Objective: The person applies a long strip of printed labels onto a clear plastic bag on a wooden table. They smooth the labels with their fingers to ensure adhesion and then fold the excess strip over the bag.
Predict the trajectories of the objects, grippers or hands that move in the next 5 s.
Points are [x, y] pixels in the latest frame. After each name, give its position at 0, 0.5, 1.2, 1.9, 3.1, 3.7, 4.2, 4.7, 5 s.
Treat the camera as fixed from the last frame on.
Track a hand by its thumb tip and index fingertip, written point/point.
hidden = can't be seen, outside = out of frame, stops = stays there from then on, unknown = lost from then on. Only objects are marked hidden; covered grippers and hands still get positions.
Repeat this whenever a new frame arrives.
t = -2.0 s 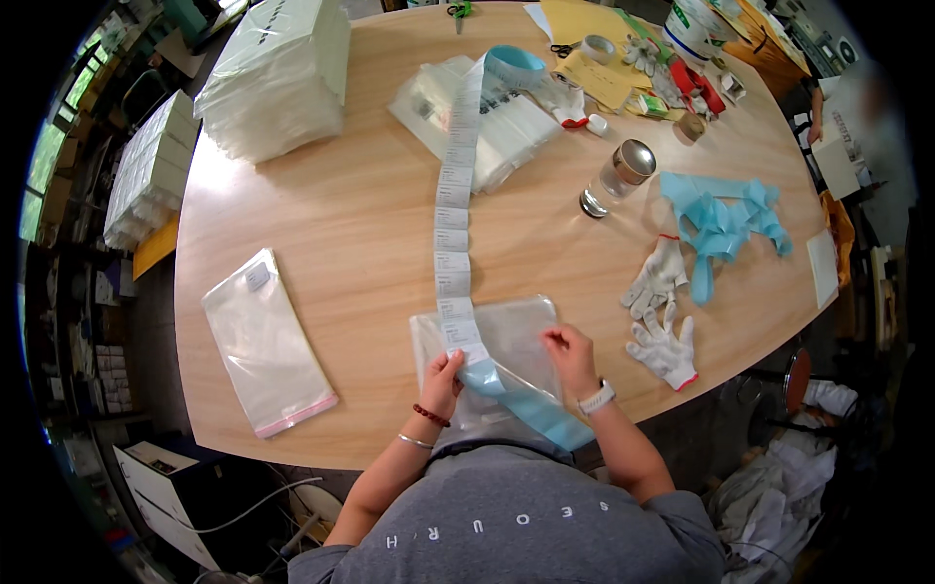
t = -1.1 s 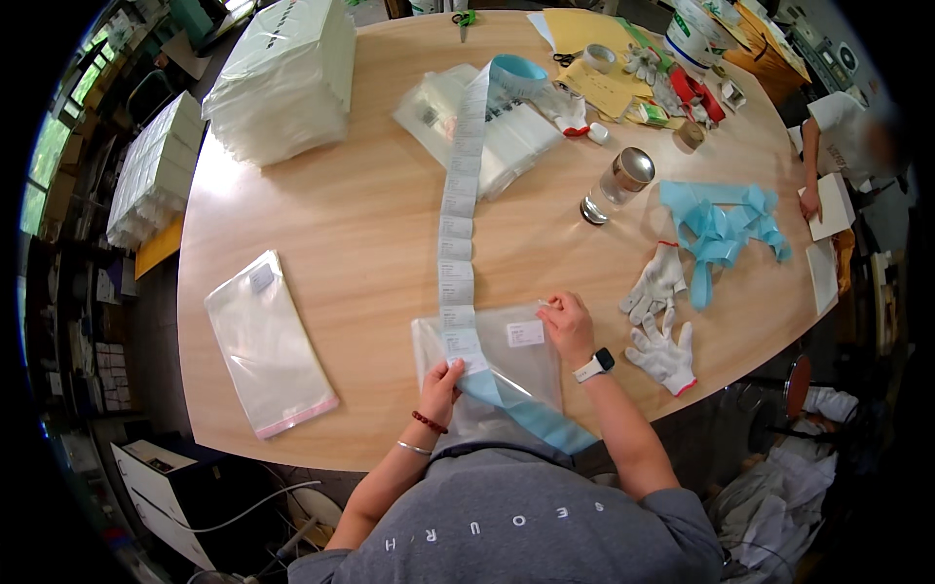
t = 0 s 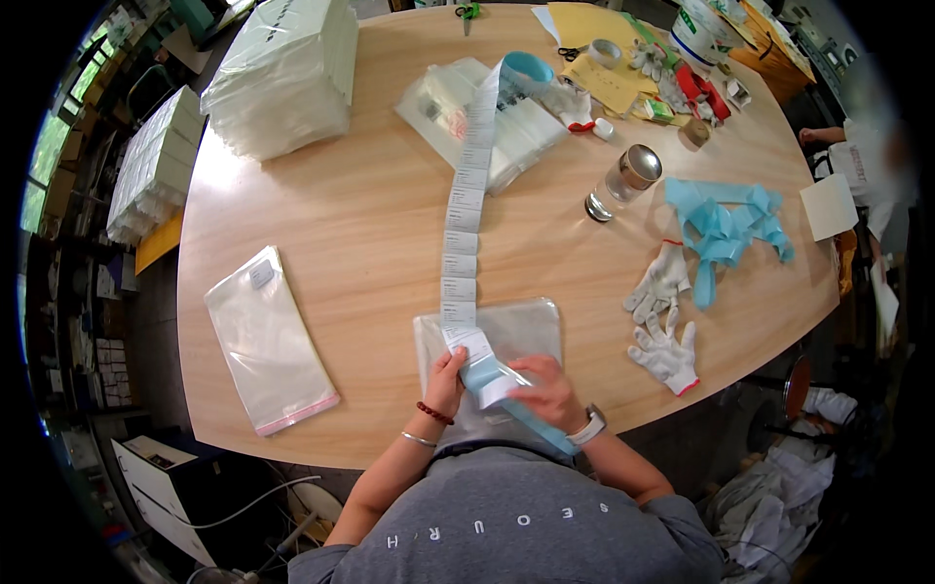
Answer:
long strip of white labels on blue backing: [460, 260] [461, 261] [460, 258] [469, 261] [459, 258] [483, 260] [463, 265] stops
white printed label: [497, 390] [526, 330] [530, 333] hidden hidden hidden hidden hidden hidden
white printed label: hidden hidden hidden [491, 368] [527, 332] hidden hidden hidden hidden
white printed label: hidden hidden hidden hidden hidden hidden [501, 399] [522, 332] [526, 330]
left hand: [463, 349]/[473, 347] [459, 354]/[471, 354] [459, 358]/[469, 356] [477, 348]/[486, 349] [461, 357]/[470, 357] [482, 362]/[489, 358] [464, 350]/[473, 348] [462, 356]/[472, 355] [461, 357]/[470, 357]
right hand: [525, 383]/[519, 373] [532, 328]/[538, 320] [541, 321]/[543, 317] [510, 377]/[505, 367] [543, 313]/[549, 311] [505, 363]/[506, 352] [525, 387]/[519, 383] [531, 327]/[535, 318] [541, 316]/[549, 307]

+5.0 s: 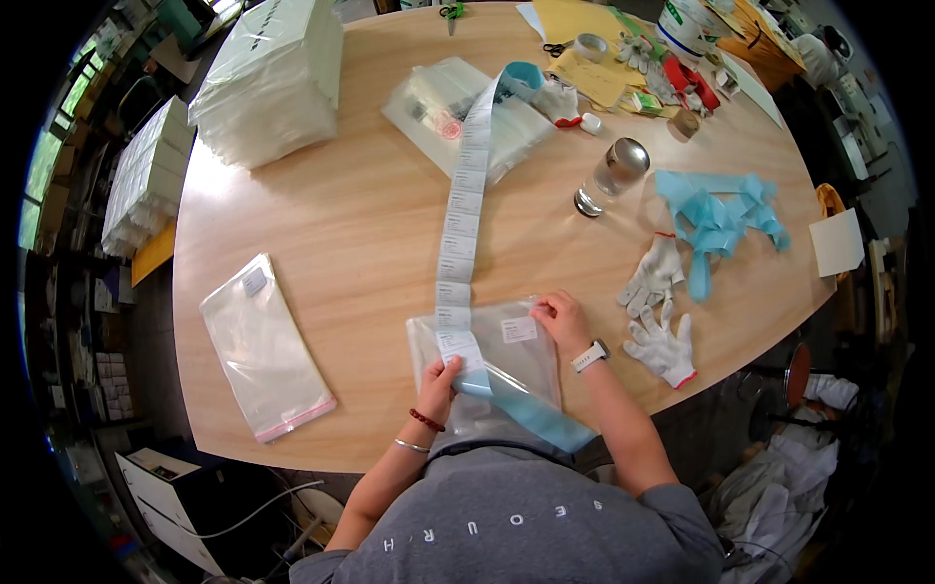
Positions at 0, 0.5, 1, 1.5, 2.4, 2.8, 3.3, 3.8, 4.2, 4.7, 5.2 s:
long strip of white labels on blue backing: [456, 263] [457, 264] [485, 264] [459, 269] [461, 267] [475, 268] [473, 270] [462, 270] [463, 269] [463, 269] [488, 269]
white printed label: hidden hidden [485, 366] [498, 354] [519, 333] hidden hidden hidden hidden hidden hidden
white printed label: hidden hidden hidden hidden hidden hidden [484, 372] [523, 335] [520, 333] [521, 335] hidden
left hand: [455, 359]/[465, 358] [453, 359]/[464, 354] [473, 355]/[483, 358] [455, 354]/[465, 350] [454, 358]/[464, 356] [462, 358]/[472, 353] [473, 350]/[484, 350] [456, 356]/[465, 352] [455, 357]/[464, 354] [456, 358]/[465, 353] [481, 357]/[489, 355]
right hand: [533, 315]/[541, 306] [517, 352]/[522, 355] [499, 371]/[500, 360] [536, 356]/[537, 352] [536, 315]/[539, 311] [505, 376]/[504, 378] [503, 380]/[497, 366] [538, 330]/[537, 324] [530, 318]/[538, 309] [533, 323]/[536, 319] [506, 365]/[504, 353]

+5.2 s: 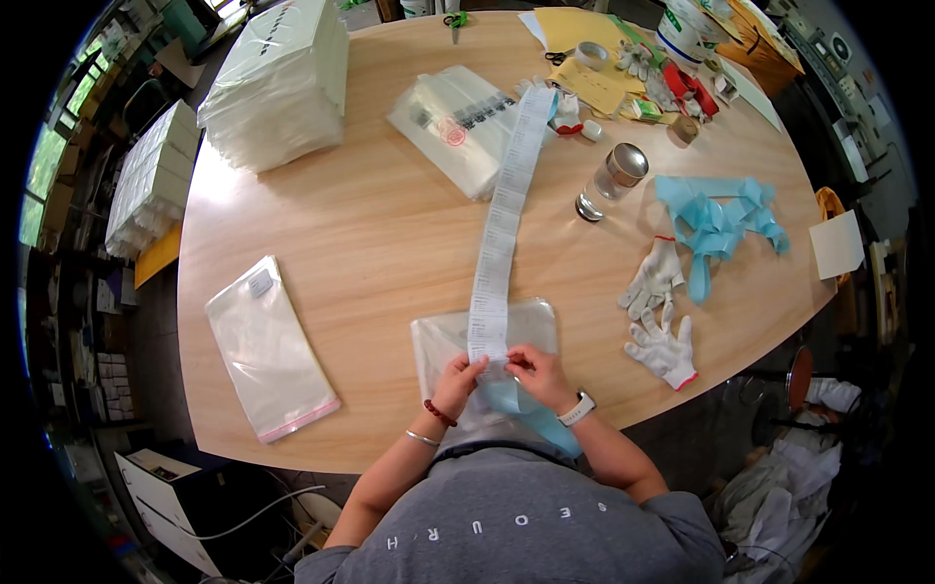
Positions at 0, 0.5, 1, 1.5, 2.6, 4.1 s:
long strip of white labels on blue backing: [492, 270] [470, 275] [468, 274] [471, 271] [470, 275] [479, 275]
clear plastic bag: [517, 336] [517, 336] [517, 336] [501, 355] [507, 348] [507, 348]
white printed label: [489, 369] [507, 350] [523, 331] [527, 332] hidden hidden
left hand: [484, 357]/[493, 355] [458, 347]/[469, 345] [459, 353]/[468, 351] [459, 355]/[469, 352] [463, 350]/[472, 348] [470, 357]/[478, 350]
right hand: [510, 365]/[507, 353] [532, 381]/[528, 375] [532, 325]/[537, 317] [540, 315]/[544, 311] [533, 376]/[529, 369] [508, 386]/[513, 388]

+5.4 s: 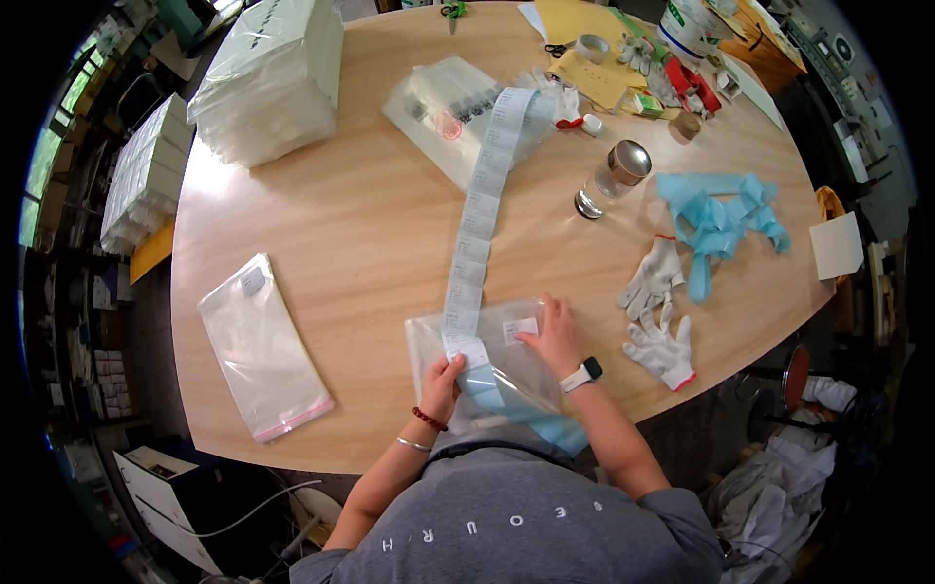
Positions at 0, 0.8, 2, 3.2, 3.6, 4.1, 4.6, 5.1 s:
right hand: [531, 318]/[539, 311] [502, 382]/[504, 375] [524, 325]/[529, 319] [516, 353]/[519, 358] [498, 368]/[495, 357] [520, 387]/[517, 384] [526, 323]/[531, 317] [535, 316]/[538, 309]

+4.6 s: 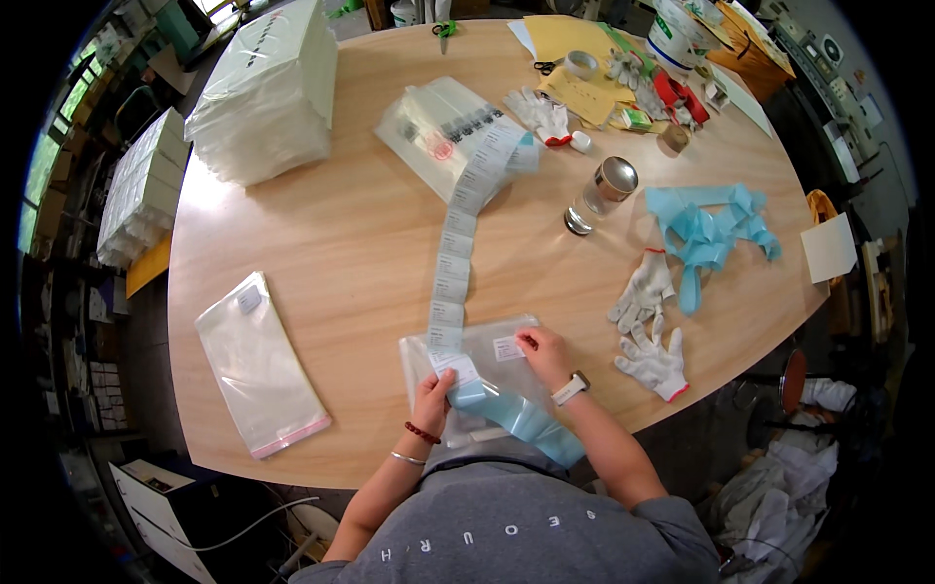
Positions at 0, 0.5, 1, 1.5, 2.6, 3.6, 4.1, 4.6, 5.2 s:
long strip of white labels on blue backing: [449, 296] [448, 299] [469, 304] [457, 305] [448, 308] [453, 309] [446, 313] [444, 314] [469, 314]
clear plastic bag: [489, 374] [490, 378] [498, 356] [498, 356] [491, 375] [490, 368] [490, 368] [489, 378] [491, 366]
white printed label: hidden hidden hidden [478, 398] [513, 349] hidden hidden hidden hidden
white printed label: hidden hidden hidden hidden hidden [478, 394] [512, 350] [512, 349] hidden
right hand: [518, 341]/[523, 334] [526, 333]/[529, 326] [490, 390]/[491, 389] [499, 401]/[492, 393] [529, 333]/[534, 329] [499, 404]/[491, 397] [527, 341]/[527, 339] [528, 333]/[533, 328] [497, 382]/[495, 379]

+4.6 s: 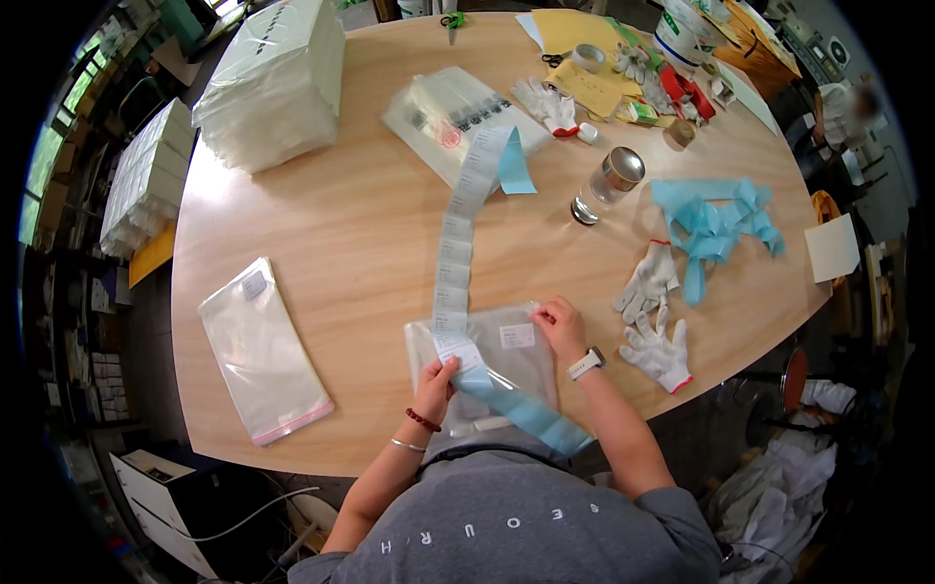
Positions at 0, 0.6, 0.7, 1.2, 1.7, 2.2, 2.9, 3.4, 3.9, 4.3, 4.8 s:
long strip of white labels on blue backing: [450, 299] [475, 300] [477, 301] [456, 301] [450, 304] [448, 303] [466, 306] [441, 308] stops
white printed label: hidden hidden hidden [480, 395] [514, 334] [516, 335] hidden hidden hidden hidden hidden
white printed label: hidden hidden hidden hidden hidden hidden hidden [484, 395] [514, 334] stops
left hand: [452, 358]/[463, 357] [471, 361]/[478, 355] [477, 362]/[484, 358] [457, 352]/[469, 351] [454, 357]/[466, 356] [453, 358]/[465, 356] [472, 366]/[479, 359] [459, 354]/[469, 350] [457, 358]/[467, 355] stops
right hand: [533, 320]/[538, 315] [502, 368]/[499, 366] [499, 365]/[500, 356] [510, 392]/[503, 386] [524, 330]/[527, 322] [536, 316]/[541, 316] [498, 367]/[499, 361] [508, 389]/[504, 384] [523, 330]/[528, 321] [533, 318]/[539, 314] [532, 325]/[537, 319]

